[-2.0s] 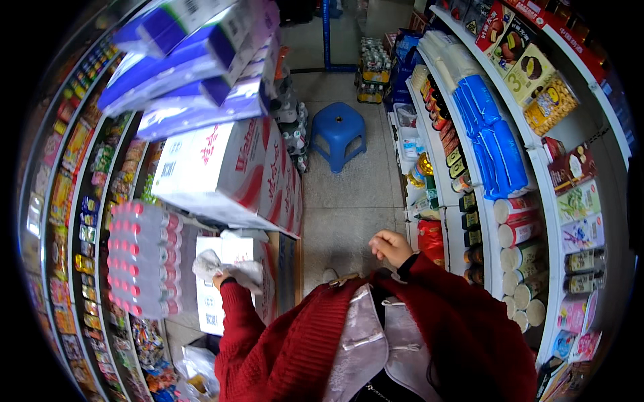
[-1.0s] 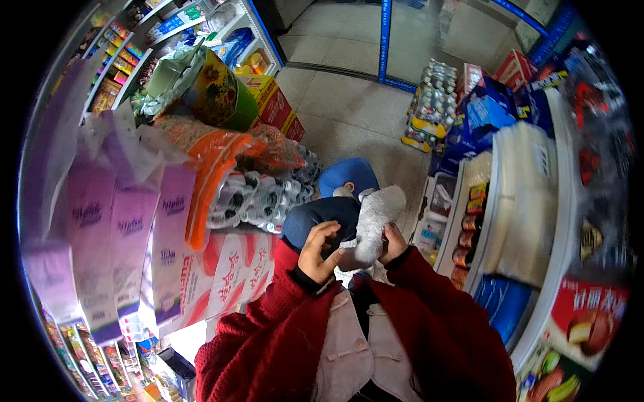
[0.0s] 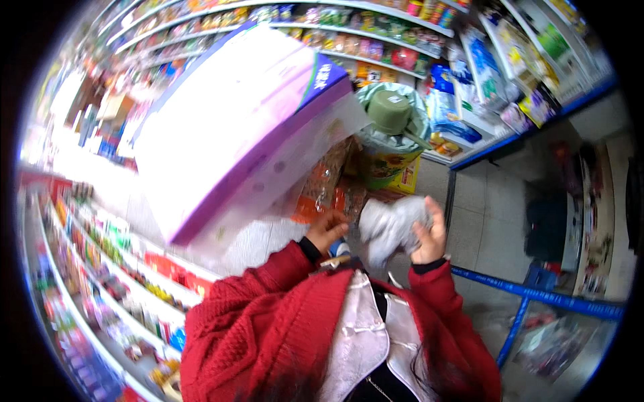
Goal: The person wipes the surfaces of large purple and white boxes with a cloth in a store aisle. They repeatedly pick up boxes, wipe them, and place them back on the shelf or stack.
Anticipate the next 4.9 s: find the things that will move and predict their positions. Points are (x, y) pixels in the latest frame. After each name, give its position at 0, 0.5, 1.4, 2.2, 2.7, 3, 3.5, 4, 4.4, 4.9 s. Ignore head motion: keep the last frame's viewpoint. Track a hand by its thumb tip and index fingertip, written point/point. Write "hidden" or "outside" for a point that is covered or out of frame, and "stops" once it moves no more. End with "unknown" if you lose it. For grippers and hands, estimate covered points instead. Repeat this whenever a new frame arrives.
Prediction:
grey-white cloth: (390, 226) (354, 47) (172, 117) (150, 190) (232, 25) (151, 194) (311, 100) (182, 247) (342, 36) (216, 251)
left hand: (344, 229)/(344, 223) (203, 275)/(196, 267) (169, 226)/(165, 205) (176, 229)/(171, 211) (170, 232)/(173, 206) (163, 233)/(175, 209) (173, 227)/(172, 202) (185, 241)/(182, 209) (177, 224)/(172, 199) (181, 227)/(174, 205)
right hand: (416, 224)/(427, 200) (379, 56)/(385, 3) (178, 136)/(182, 131) (161, 220)/(149, 221) (238, 28)/(240, 18) (190, 194)/(163, 197) (314, 120)/(304, 108) (211, 251)/(210, 247) (349, 70)/(352, 51) (233, 261)/(214, 262)

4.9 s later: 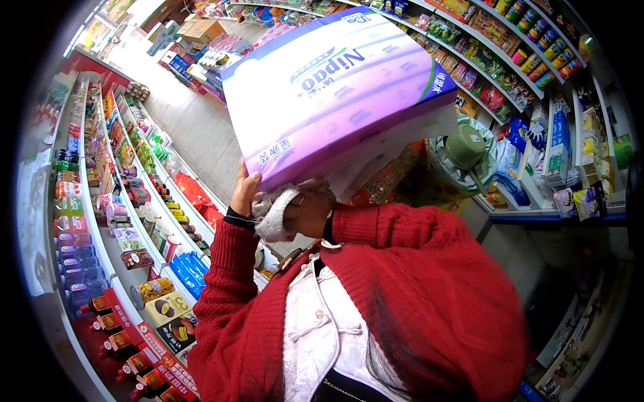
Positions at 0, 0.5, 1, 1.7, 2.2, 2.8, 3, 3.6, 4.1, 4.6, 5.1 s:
grey-white cloth: (280, 208) (272, 121) (381, 30) (415, 54) (410, 48) (255, 61) (166, 218) (189, 105) (166, 191) (191, 101) outside
purple and white Nipao tissue pack: (337, 95) (337, 95) (332, 119) (306, 110) (306, 109) (274, 118) (279, 126) (244, 143) (215, 117) (229, 108) (270, 92)
left hand: (257, 173)/(253, 149) (251, 144)/(270, 131) (281, 200)/(266, 172) (197, 175)/(214, 162) (200, 174)/(217, 164) (242, 202)/(250, 181) (262, 192)/(258, 177) (266, 212)/(279, 210) (204, 199)/(225, 188) (246, 150)/(240, 139) (243, 160)/(243, 141)
right hand: (290, 223)/(274, 217) (301, 182)/(276, 173) (405, 40)/(396, 30) (401, 93)/(402, 70) (403, 84)/(401, 63) (301, 55)/(286, 51) (225, 170)/(207, 182) (205, 86)/(206, 84) (244, 165)/(226, 172) (257, 101)/(233, 95) (410, 9)/(413, 9)

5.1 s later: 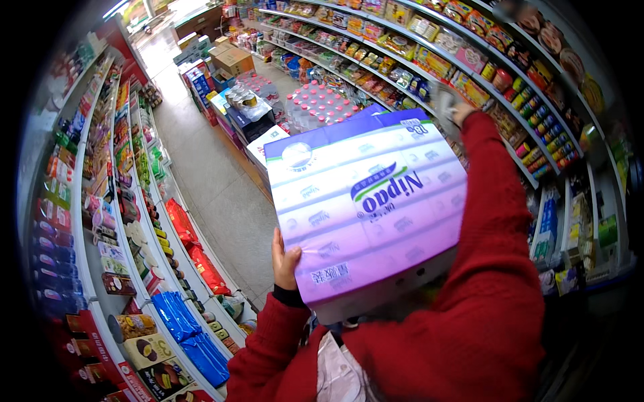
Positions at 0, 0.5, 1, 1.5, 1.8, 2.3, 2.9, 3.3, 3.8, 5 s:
grey-white cloth: (443, 104) (463, 176) (411, 152) (409, 164) stops
purple and white Nipao tissue pack: (367, 206) (388, 224) (324, 264) (287, 319) outside hidden hidden hidden hidden hidden
left hand: (295, 251)/(286, 224) (261, 279)/(282, 264) (237, 329)/(252, 319) (256, 364)/(234, 328) outside unknown
right hand: (452, 112)/(453, 112) (468, 197)/(459, 183) (406, 181)/(406, 158) (418, 233)/(406, 218) (368, 229)/(344, 204) (37, 238)/(34, 220) unknown

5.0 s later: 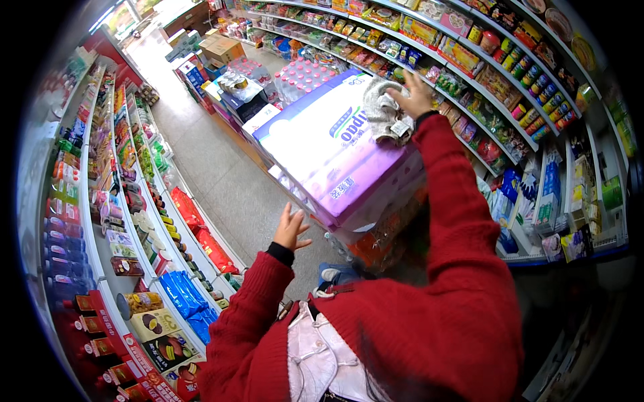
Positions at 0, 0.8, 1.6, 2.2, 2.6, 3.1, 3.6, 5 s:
grey-white cloth: (386, 111) (346, 103) (365, 217) (348, 199) (317, 162) (254, 133) (423, 99) (236, 175)
purple and white Nipao tissue pack: (342, 146) (342, 146) (342, 146) (342, 146) (342, 146) (342, 146) (352, 141) (337, 179)
left hand: (300, 212)/(289, 204) (334, 209)/(313, 197) (315, 180)/(300, 178) (312, 182)/(296, 173) (284, 205)/(289, 205) (294, 235)/(294, 230) (304, 181)/(294, 186) (283, 247)/(276, 230)
right hand: (388, 92)/(405, 73) (369, 110)/(362, 102) (374, 223)/(373, 202) (349, 223)/(351, 204) (339, 202)/(328, 194) (255, 107)/(258, 103) (426, 88)/(431, 92) (259, 162)/(251, 159)

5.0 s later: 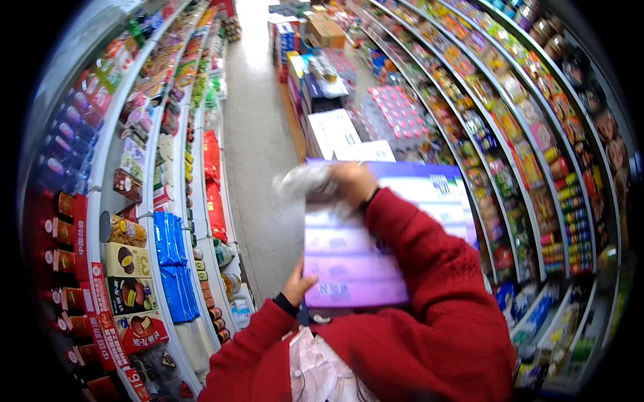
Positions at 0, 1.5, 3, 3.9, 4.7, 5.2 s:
grey-white cloth: (310, 185) outside hidden (380, 221) (422, 241) (426, 237)
right hand: (335, 183)/(330, 176) outside unknown

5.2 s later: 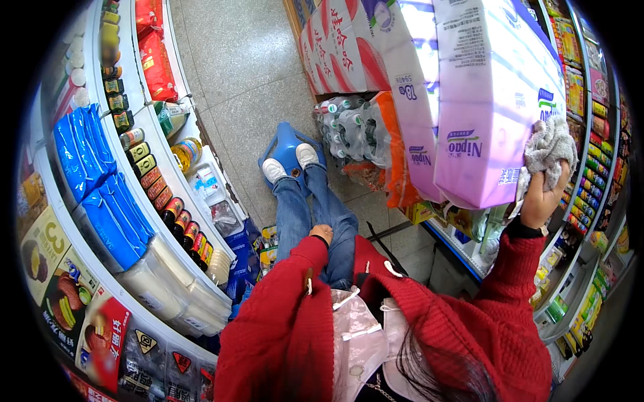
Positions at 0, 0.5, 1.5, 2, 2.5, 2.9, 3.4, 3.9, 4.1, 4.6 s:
grey-white cloth: (549, 149) (541, 172) (518, 264) (535, 141) (521, 137) (567, 151) outside (567, 102) (562, 149) (559, 106)
purple and white Nipao tissue pack: (493, 100) (493, 100) (493, 100) (493, 100) (493, 100) (496, 98) (500, 105) (487, 87) (490, 92) (476, 95)
left hand: (331, 232)/(329, 230) (398, 167)/(387, 136) (249, 166)/(247, 142) (494, 138)/(459, 87) (472, 145)/(452, 99) (479, 139)/(460, 91) (461, 136)/(441, 91) (454, 132)/(442, 91) (437, 133)/(425, 88) (442, 148)/(418, 90)
right hand: (542, 170)/(558, 155) (529, 205)/(542, 186) (551, 260)/(538, 247) (543, 166)/(552, 143) (511, 187)/(531, 161) (559, 154)/(564, 148) (490, 2)/outside (563, 105)/(567, 99) (562, 160)/(566, 150) (562, 112)/(564, 104)

